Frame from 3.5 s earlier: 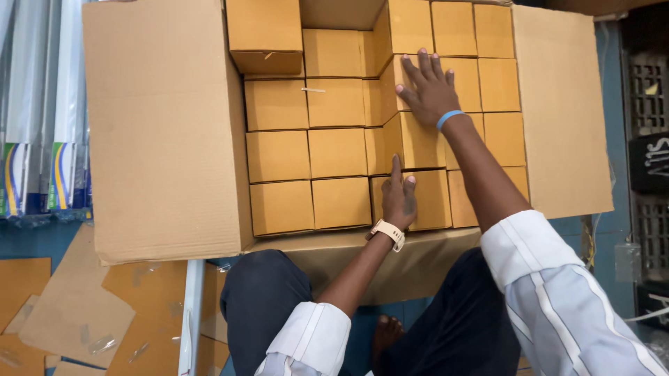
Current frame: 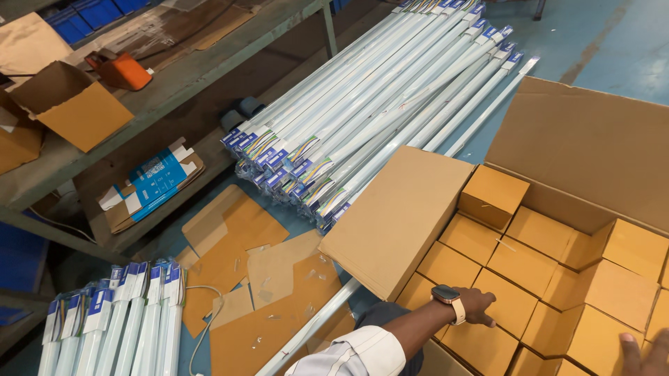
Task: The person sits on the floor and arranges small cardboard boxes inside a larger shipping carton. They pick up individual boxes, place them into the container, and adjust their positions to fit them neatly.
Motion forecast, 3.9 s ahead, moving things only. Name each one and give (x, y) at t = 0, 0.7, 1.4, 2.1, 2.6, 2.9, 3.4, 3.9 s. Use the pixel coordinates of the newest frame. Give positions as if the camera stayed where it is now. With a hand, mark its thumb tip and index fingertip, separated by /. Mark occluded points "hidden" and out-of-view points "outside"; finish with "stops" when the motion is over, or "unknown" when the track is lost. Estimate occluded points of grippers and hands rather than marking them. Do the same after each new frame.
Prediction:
small brown cardboard box: (603, 342) (603, 342) (603, 342) (590, 330) (457, 270) (481, 276) (448, 254) (449, 266)
small brown cardboard box: outside outside outside outside (562, 360) (552, 349) (486, 314) (483, 320)
small brown cardboard box: (622, 295) (622, 295) (622, 295) (622, 295) (622, 295) (622, 295) (622, 295) (608, 289)
left hand: (493, 326)/(490, 300) (491, 327)/(490, 301) (562, 348)/(566, 315) (611, 369)/(584, 289) (468, 292)/(470, 249) (487, 302)/(494, 264) (457, 280)/(457, 244) (463, 292)/(462, 256)
right hand: (620, 317)/outside (605, 324)/(663, 325) outside (519, 375)/outside (522, 365)/(599, 368) (516, 356)/(585, 356) (454, 317)/(504, 317) (584, 285)/(645, 294)

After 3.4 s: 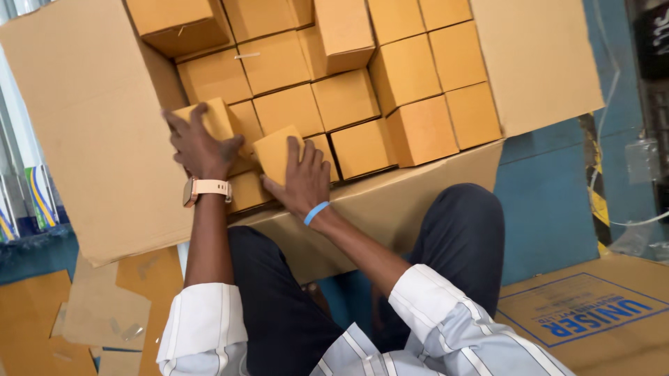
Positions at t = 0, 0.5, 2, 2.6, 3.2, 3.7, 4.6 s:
small brown cardboard box: (207, 127) (221, 140) (228, 155) (197, 159) stops
small brown cardboard box: (280, 155) (284, 161) (284, 161) (265, 161) (268, 156) (276, 156) (223, 225)
small brown cardboard box: (343, 29) (335, 25) (181, 89) stops
small brown cardboard box: (426, 131) (426, 131) (426, 131) (426, 131) (326, 115) (278, 94) (256, 85)
left hand: (242, 142)/(204, 109) (254, 148)/(219, 116) (257, 144)/(186, 103) (291, 197)/(279, 120) (293, 197)/(266, 114) (299, 147)/(244, 95) (264, 101)/(193, 71)
right hand: (266, 181)/(296, 137) (322, 38)/(359, 2) (324, 80)/(355, 40) (370, 123)/(410, 78) (290, 129)/(322, 73) (366, 88)/(409, 50) unknown

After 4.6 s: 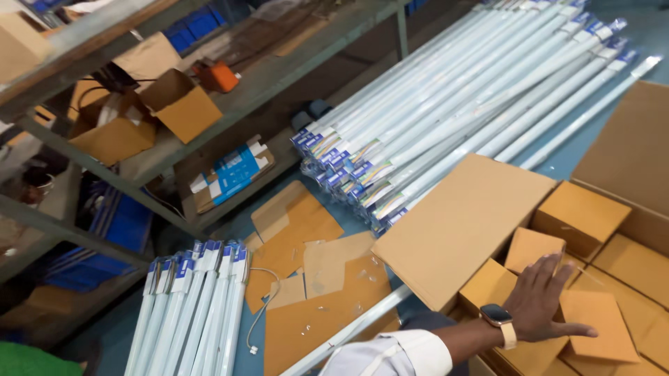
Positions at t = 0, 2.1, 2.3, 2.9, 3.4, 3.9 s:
small brown cardboard box: (598, 325) (588, 339) (588, 337) (590, 337) (558, 318) (592, 330)
left hand: (592, 340)/(560, 271) (588, 374)/(574, 296) outside/(578, 303) outside/(580, 313) (545, 363)/(564, 300) (578, 368)/(590, 309)

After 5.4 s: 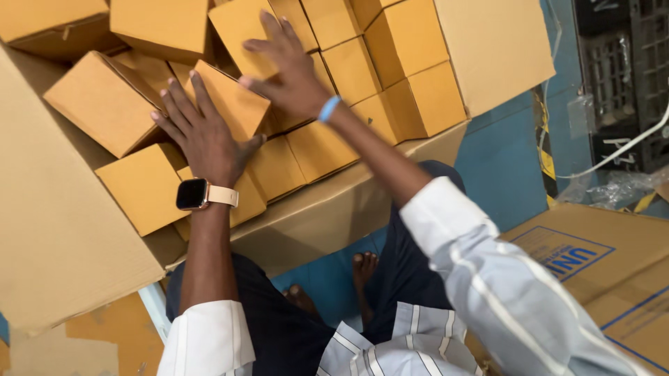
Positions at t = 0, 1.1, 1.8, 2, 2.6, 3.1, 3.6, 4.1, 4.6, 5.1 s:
small brown cardboard box: (227, 102) (228, 102) (223, 105) (223, 105) (226, 105) (233, 121) stops
small brown cardboard box: (248, 38) (252, 30) (252, 30) (252, 30) (252, 30) (252, 30) outside (136, 130) (130, 133) (122, 136)
small brown cardboard box: (436, 98) (421, 101) (296, 162) stops
small brown cardboard box: (416, 35) (416, 35) (416, 35) (409, 36) (289, 68) (317, 93) (344, 105) (286, 77) stops
small brown cardboard box: outside outside outside outside outside outside outside outside outside (138, 37)
left hand: (264, 140)/(189, 75) (267, 139)/(195, 77) (257, 117)/(196, 78) (259, 118)/(198, 77) (239, 108)/(199, 77) (245, 82)/(218, 62) (243, 50)/(151, 14) (206, 138)/(91, 145) (187, 124)/(93, 122) (173, 122)/(76, 134)
right hand: (253, 78)/(264, 33) (393, 112)/(441, 62) (351, 74)/(402, 34) (370, 63)/(415, 15) (283, 109)/(287, 53) (309, 135)/(322, 75) (319, 127)/(356, 74) outside outside (151, 85)/outside

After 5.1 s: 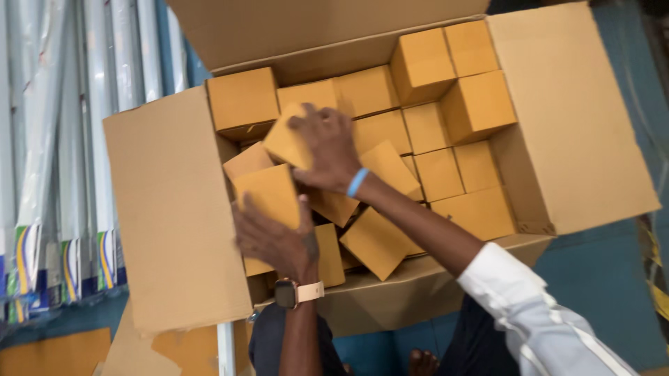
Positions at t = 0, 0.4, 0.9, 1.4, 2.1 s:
small brown cardboard box: (426, 57) (423, 57) (364, 79) (368, 83) (368, 83)
small brown cardboard box: (486, 101) (486, 101) (486, 101) (456, 114) (403, 135)
left hand: (301, 193)/(243, 192) (296, 196)/(260, 184) stops
right hand: (294, 167)/(297, 116) (392, 81)/(434, 36) (361, 104)/(384, 76) (443, 137)/(467, 86) (430, 71)/(473, 35)

